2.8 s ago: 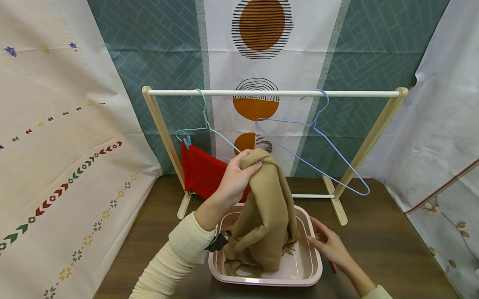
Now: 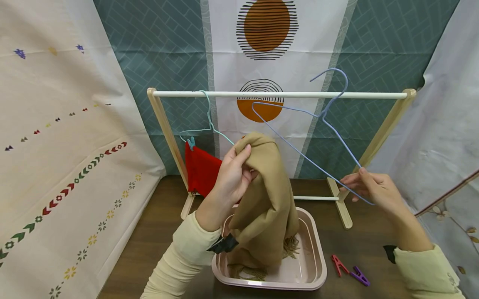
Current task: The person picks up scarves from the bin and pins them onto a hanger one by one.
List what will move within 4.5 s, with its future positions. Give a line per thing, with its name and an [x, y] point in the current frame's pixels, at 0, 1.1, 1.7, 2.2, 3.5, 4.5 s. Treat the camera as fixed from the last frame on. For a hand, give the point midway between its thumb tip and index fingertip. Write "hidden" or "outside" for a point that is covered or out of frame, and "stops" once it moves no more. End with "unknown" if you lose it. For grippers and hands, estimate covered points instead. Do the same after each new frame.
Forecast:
tan fringed scarf: [266, 206] [286, 208] [280, 218] [278, 223] [277, 220] [289, 223]
blue wire hanger: [318, 135] [286, 172] [273, 184] [274, 182] [264, 188] [293, 177]
left hand: [251, 143] [269, 143] [264, 141] [280, 183] [275, 146] [245, 204]
right hand: [350, 178] [343, 213] [337, 218] [338, 212] [329, 216] [357, 209]

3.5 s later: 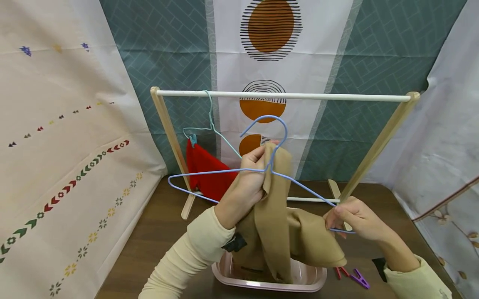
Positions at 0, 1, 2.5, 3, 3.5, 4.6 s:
tan fringed scarf: [278, 220] [291, 224] [295, 220] [293, 224] [272, 217] [277, 210]
blue wire hanger: [266, 188] [296, 177] [312, 169] [310, 171] [305, 174] [304, 168]
left hand: [278, 146] [247, 204] [265, 206] [261, 210] [237, 163] [240, 171]
right hand: [331, 218] [359, 211] [367, 209] [363, 208] [357, 212] [356, 207]

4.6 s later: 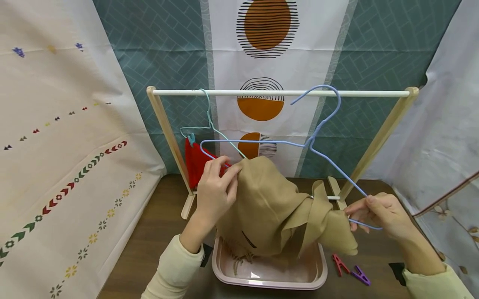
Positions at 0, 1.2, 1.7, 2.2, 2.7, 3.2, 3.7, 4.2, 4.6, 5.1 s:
tan fringed scarf: [275, 209] [269, 213] [277, 214] [280, 220] [277, 216] [281, 223] [277, 224] [267, 216] [271, 212] [272, 209]
blue wire hanger: [302, 166] [289, 170] [289, 170] [292, 171] [300, 168] [303, 158] [299, 167] [305, 161] [303, 159] [294, 162]
left hand: [237, 171] [305, 198] [298, 159] [291, 187] [222, 192] [235, 206] [225, 218] [218, 177] [205, 167] [281, 217]
right hand: [355, 205] [346, 207] [343, 210] [349, 207] [359, 200] [368, 188] [363, 190] [363, 196] [366, 191] [357, 192]

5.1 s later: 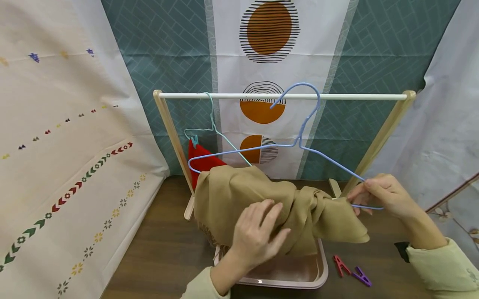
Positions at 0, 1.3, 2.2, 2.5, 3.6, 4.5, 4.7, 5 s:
tan fringed scarf: [273, 208] [274, 218] [256, 207] [260, 206] [267, 208] [283, 218] [285, 229] [290, 236]
blue wire hanger: [295, 162] [281, 170] [273, 169] [271, 169] [277, 160] [302, 160] [306, 165] [309, 174]
left hand: [282, 214] [308, 183] [296, 170] [297, 161] [293, 242] [220, 197] [218, 216] [217, 206]
right hand: [355, 191] [343, 195] [338, 197] [338, 197] [343, 192] [370, 181] [378, 186] [381, 195]

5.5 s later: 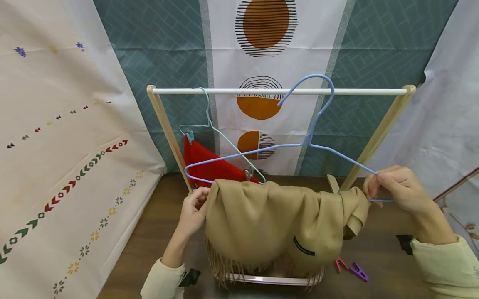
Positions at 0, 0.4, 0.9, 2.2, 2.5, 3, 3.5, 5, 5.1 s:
tan fringed scarf: [278, 226] [270, 219] [267, 218] [265, 201] [256, 200] [254, 201] [260, 204] [254, 197] [254, 199]
blue wire hanger: [302, 160] [291, 161] [281, 162] [276, 150] [268, 152] [262, 150] [265, 146] [256, 142] [256, 142]
right hand: [375, 186] [343, 187] [335, 195] [348, 179] [338, 179] [331, 180] [331, 176] [324, 169] [324, 169]

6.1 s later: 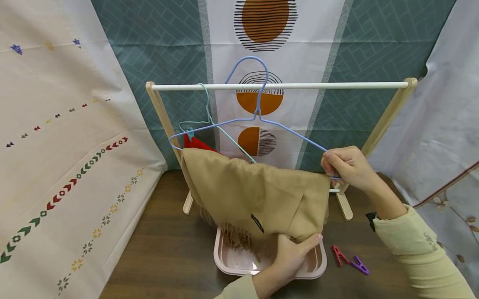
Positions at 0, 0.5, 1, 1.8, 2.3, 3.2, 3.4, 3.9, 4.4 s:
tan fringed scarf: [256, 198] [255, 194] [254, 191] [253, 192] [256, 196] [255, 201] [256, 204] [261, 210] [269, 193]
blue wire hanger: [257, 136] [258, 134] [256, 135] [255, 137] [254, 139] [256, 143] [252, 151] [252, 146] [278, 131]
left hand: [316, 231] [312, 261] [288, 220] [296, 176] [301, 172] [288, 180] [287, 179] [292, 186] [199, 163]
right hand: [326, 164] [326, 162] [326, 162] [324, 165] [322, 164] [313, 173] [312, 170] [324, 166] [343, 161]

